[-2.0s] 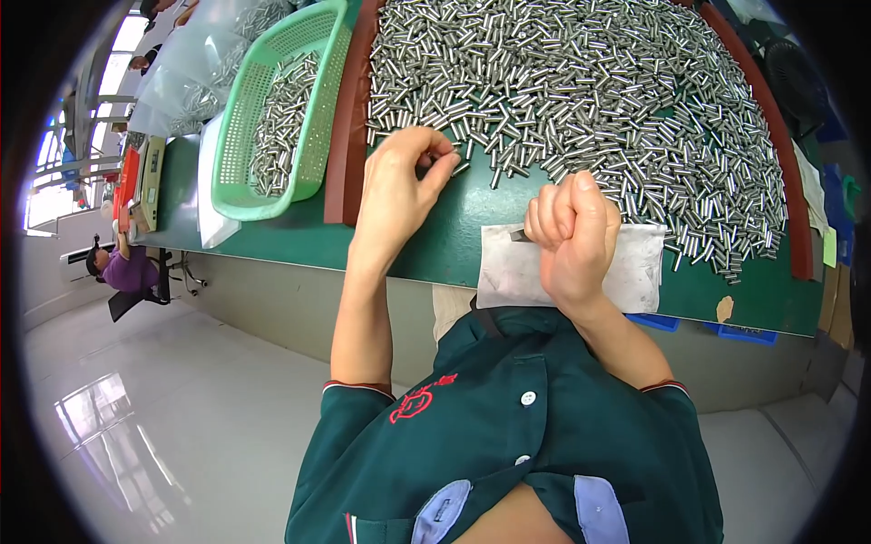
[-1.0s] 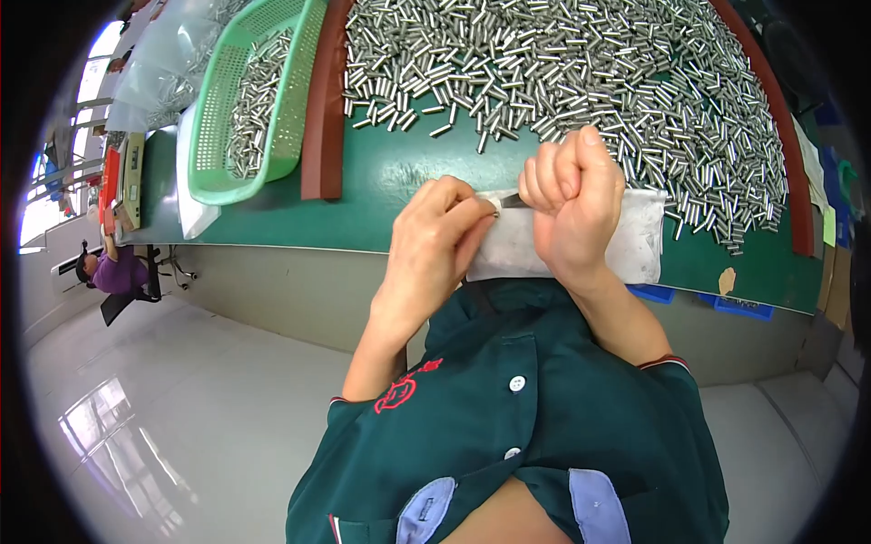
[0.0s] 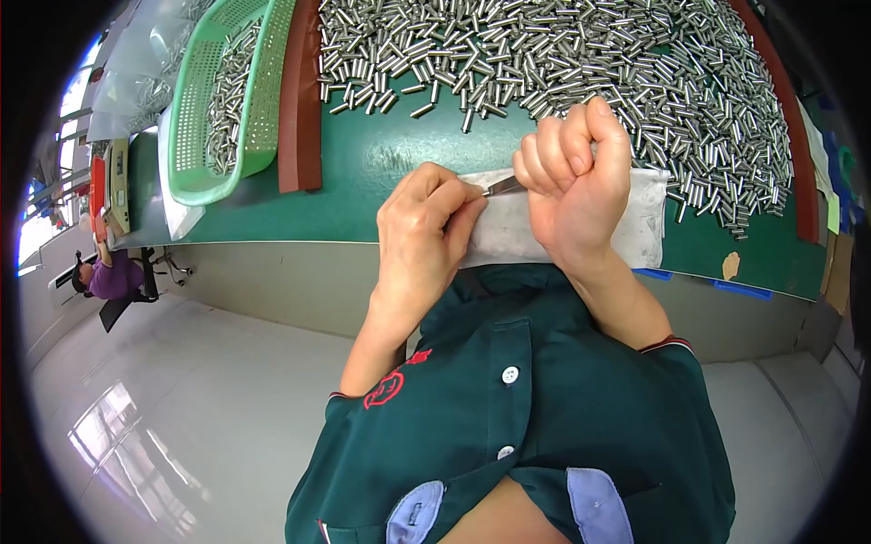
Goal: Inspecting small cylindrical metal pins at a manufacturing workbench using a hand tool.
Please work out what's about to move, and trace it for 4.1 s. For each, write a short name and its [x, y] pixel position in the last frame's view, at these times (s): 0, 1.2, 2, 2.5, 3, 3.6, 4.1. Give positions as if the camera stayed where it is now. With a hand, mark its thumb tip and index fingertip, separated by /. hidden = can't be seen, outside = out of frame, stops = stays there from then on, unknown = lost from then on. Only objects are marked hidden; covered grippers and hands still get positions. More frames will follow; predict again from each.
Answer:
flat metal scraper tool: [504, 185] [497, 202] [490, 188] [492, 180] [491, 181] [491, 183] hidden
small metal pin: [422, 110] [422, 110] [422, 110] [413, 121] [401, 133] hidden hidden
small metal pin: [467, 121] [467, 121] [467, 121] [467, 121] [467, 121] [466, 117] [428, 122]
left hand: [473, 203]/[467, 200] [487, 209]/[477, 207] [418, 136]/[401, 131] [407, 129]/[410, 123] [390, 130]/[406, 125] [464, 128]/[445, 123] [421, 123]/[435, 112]
right hand: [594, 102]/[581, 168] [561, 143]/[559, 206] [554, 118]/[551, 182] [568, 111]/[553, 179] unknown

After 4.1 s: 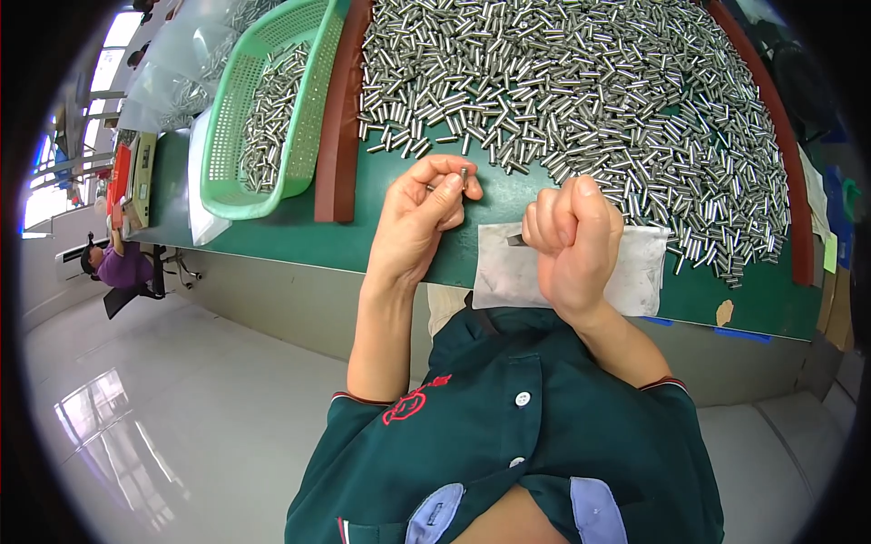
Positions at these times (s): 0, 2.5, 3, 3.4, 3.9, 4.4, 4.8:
small metal pin: hidden [449, 164] [501, 243] [502, 242] [501, 243] [503, 239] [502, 236]
left hand: [455, 177]/[468, 168] [438, 161]/[453, 163] [489, 249]/[482, 248] stops

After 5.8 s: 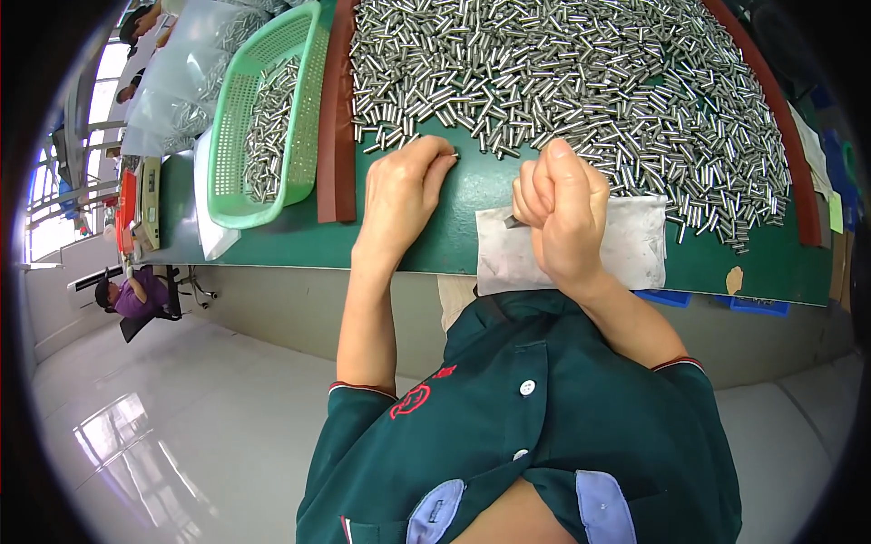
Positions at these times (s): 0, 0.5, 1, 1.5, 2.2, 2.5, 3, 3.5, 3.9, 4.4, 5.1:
small metal pin: [455, 155] [491, 223] [495, 228] [496, 227] [434, 195] [413, 214] hidden hidden hidden hidden hidden
small metal pin: hidden hidden hidden hidden [412, 147] [412, 147] [419, 149] [425, 158] [436, 162] [447, 168] [406, 176]
left hand: [446, 159]/[444, 150] [482, 229]/[476, 223] [486, 235]/[478, 236] [485, 232]/[477, 236] [424, 193]/[442, 184] [393, 179]/[414, 195] [413, 157]/[414, 147] [440, 157]/[412, 177] [439, 169]/[423, 169] [444, 175]/[436, 171] [402, 172]/[414, 182]
right hand: [551, 148]/[553, 204] [562, 142]/[557, 202] [578, 141]/[569, 202] [565, 140]/[557, 202] stops

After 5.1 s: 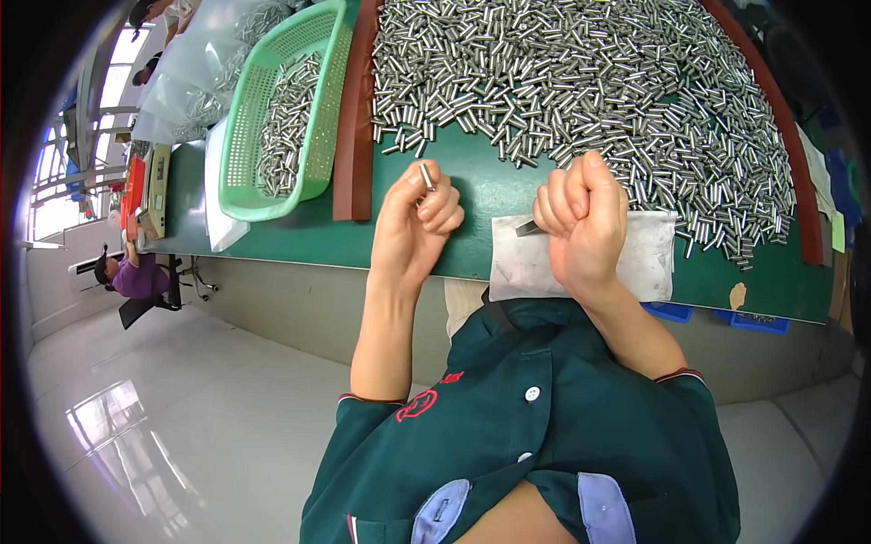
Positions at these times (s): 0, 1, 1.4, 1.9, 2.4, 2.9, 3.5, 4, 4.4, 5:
flat metal scraper tool: [527, 228] [554, 216] [583, 241] [569, 242] [569, 241] [570, 236] [558, 228] [594, 253] hidden hidden
small metal pin: hidden hidden hidden hidden hidden [458, 188] [440, 195] [424, 202] [423, 204] [434, 192]
left hand: [422, 173]/[434, 183] [372, 198]/[408, 219] [389, 167]/[405, 177] [414, 154]/[402, 147] [418, 156]/[411, 155] [455, 197]/[451, 191] [476, 225]/[471, 218] [413, 205]/[425, 209] [409, 208]/[421, 205] [418, 198]/[436, 191]
right hand: [591, 154]/[582, 213] [639, 219]/[613, 264] [617, 268]/[626, 286] [590, 195]/[599, 239] [594, 195]/[604, 238] [607, 187]/[610, 232] [592, 196]/[595, 237] [651, 211]/[645, 259] [591, 215]/[599, 258] [624, 231]/[626, 270]

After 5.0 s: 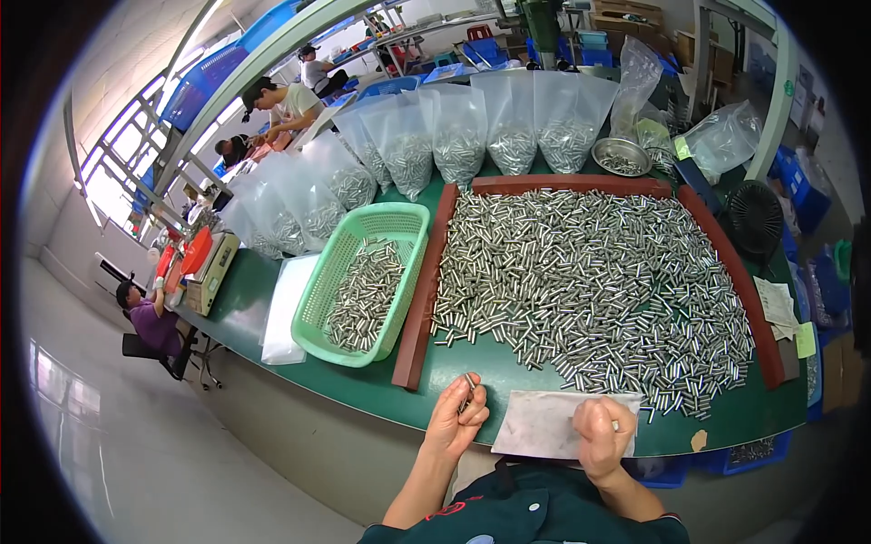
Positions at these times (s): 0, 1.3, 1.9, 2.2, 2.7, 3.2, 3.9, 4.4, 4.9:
flat metal scraper tool: hidden [586, 455] [575, 459] [577, 447] [576, 447] [575, 446] [559, 400] [555, 402] [553, 404]
small metal pin: [470, 381] [476, 384] [477, 385] [473, 381] [475, 383] [500, 398] [532, 417] stops
left hand: [458, 384]/[471, 381] [467, 382]/[479, 385] [469, 383]/[480, 387] [463, 380]/[475, 384] [466, 381]/[479, 384] [497, 405]/[497, 401] [525, 423]/[524, 409] stops
right hand: [591, 408]/[595, 433] [611, 442]/[608, 467] [596, 441]/[594, 464] [592, 423]/[594, 449] [580, 429]/[584, 451] [610, 430]/[614, 455] [598, 362]/[598, 396] [586, 363]/[588, 396] unknown

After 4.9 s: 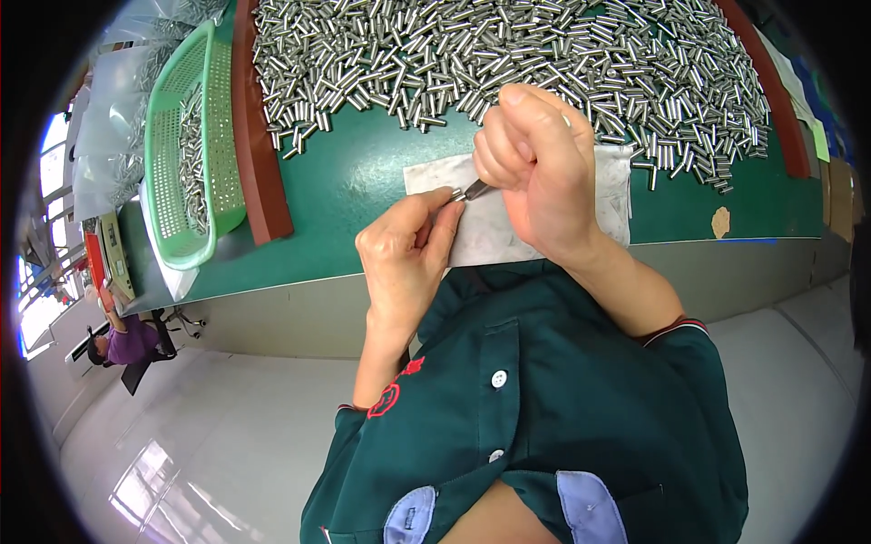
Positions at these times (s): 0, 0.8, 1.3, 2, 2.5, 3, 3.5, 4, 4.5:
small metal pin: [459, 197] [461, 197] [457, 191] [387, 161] [389, 151] hidden hidden hidden hidden
small metal pin: [455, 192] [456, 193] hidden hidden [383, 153] hidden hidden hidden hidden
small metal pin: hidden hidden hidden hidden hidden hidden [433, 120] [388, 150] [463, 191]
left hand: [449, 207]/[440, 198] [452, 208]/[443, 199] [449, 206]/[442, 198] [375, 153]/[390, 168] [364, 156]/[403, 142] [335, 137]/[366, 181] [422, 132]/[411, 125] [375, 144]/[391, 146] [452, 199]/[443, 196]

